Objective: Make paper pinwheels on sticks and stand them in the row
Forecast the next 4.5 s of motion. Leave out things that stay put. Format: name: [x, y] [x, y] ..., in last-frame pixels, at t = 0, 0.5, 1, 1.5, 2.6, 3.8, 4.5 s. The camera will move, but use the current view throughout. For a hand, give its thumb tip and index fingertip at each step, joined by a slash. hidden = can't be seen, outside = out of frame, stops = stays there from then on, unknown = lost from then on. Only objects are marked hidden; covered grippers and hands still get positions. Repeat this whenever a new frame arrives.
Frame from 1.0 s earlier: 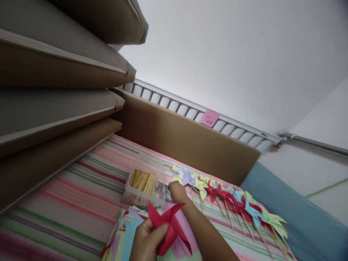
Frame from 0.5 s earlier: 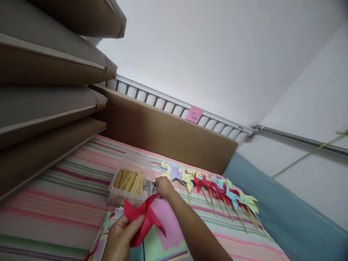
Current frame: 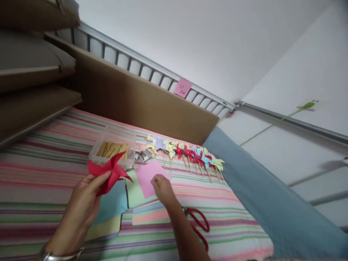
red paper pinwheel: [111, 173] [122, 177] [127, 178] [132, 180] [150, 187] [150, 189] [151, 191]
left hand: [113, 173]/[109, 172] [124, 180]/[120, 177] [131, 181]/[127, 179] [134, 179]/[131, 178] [154, 186]/[153, 184] [155, 188]/[153, 186] [155, 189]/[154, 188]
right hand: [154, 179]/[153, 182] [149, 192]/[148, 197] [154, 190]/[150, 191] [153, 191]/[148, 193] [154, 190]/[152, 190] stops

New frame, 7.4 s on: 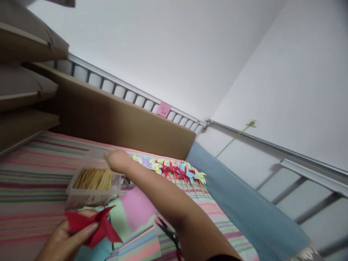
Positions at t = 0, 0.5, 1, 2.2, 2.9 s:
red paper pinwheel: [97, 225] [133, 232] [148, 222] [145, 221] [145, 220]
wooden stick: hidden [140, 212] [149, 211] [143, 213] [143, 212]
left hand: [98, 220]/[97, 217] [132, 230]/[132, 233] [145, 219]/[147, 220] [141, 217]/[143, 217] [141, 217]/[143, 216]
right hand: [109, 159]/[108, 164] [140, 217]/[141, 215] [152, 213]/[151, 214] [149, 218]/[145, 216] [149, 218]/[144, 214]

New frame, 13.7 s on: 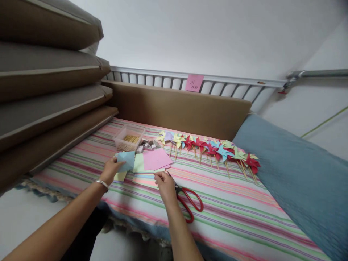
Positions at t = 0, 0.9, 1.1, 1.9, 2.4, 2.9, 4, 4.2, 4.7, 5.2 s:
light blue paper square: [126, 161] [133, 186] [128, 181] [127, 179] [129, 181] [125, 179] [131, 184] [130, 182] [128, 181] [131, 182]
left hand: [127, 161]/[125, 160] [134, 183]/[136, 181] [130, 179]/[131, 175] [127, 178]/[129, 174] [129, 179]/[130, 175] [126, 178]/[127, 173] [129, 179]/[133, 177] [128, 179]/[132, 174] [130, 182]/[130, 179] [133, 185]/[135, 183]
right hand: [155, 175]/[154, 174] [141, 176]/[139, 179] [145, 173]/[139, 178] [142, 181]/[141, 178] [140, 185]/[140, 185] [146, 181]/[143, 182] [138, 192]/[129, 193] [137, 192]/[129, 193] [133, 193]/[128, 193] [137, 189]/[136, 192]

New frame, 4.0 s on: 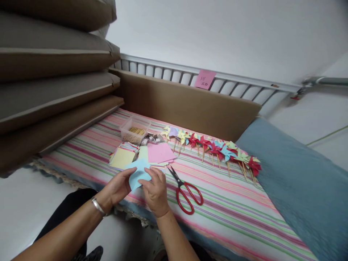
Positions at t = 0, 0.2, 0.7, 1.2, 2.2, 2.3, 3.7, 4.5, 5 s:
light blue paper square: [139, 173] [138, 172] [136, 170] [139, 171] [145, 185] [146, 183] [147, 175] [136, 171] [141, 173]
left hand: [138, 168]/[142, 166] [137, 168]/[141, 163] [139, 171]/[138, 169] [142, 174]/[143, 172] [145, 186]/[147, 182] [146, 184]/[147, 181] [148, 176]/[149, 178] [136, 172]/[136, 171] [143, 175]/[143, 177]
right hand: [146, 181]/[138, 181] [144, 181]/[137, 181] [140, 182]/[136, 181] [144, 178]/[143, 181] [145, 184]/[144, 179] [145, 183]/[144, 178] [149, 174]/[149, 170] [141, 184]/[135, 180] [144, 177]/[142, 182]

